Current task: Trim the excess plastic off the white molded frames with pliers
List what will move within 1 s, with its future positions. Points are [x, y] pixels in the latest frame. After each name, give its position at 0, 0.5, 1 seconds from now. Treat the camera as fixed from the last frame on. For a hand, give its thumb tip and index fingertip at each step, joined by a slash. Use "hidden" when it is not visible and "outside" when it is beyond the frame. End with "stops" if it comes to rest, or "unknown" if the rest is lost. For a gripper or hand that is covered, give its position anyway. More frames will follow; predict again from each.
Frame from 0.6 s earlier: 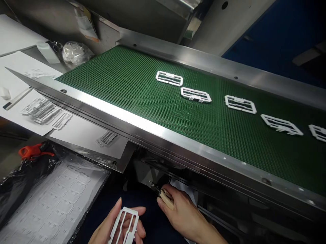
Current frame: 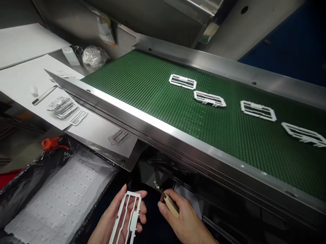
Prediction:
white molded plastic frame: [126, 219] [126, 217] [126, 212]
wooden-handled trimming tool: [168, 201] [163, 205] [145, 219]
left hand: [131, 187]/[146, 191] [126, 184]/[132, 187] [124, 185]/[123, 190]
right hand: [159, 201]/[162, 206] [154, 207]/[158, 210] [136, 227]/[144, 223]

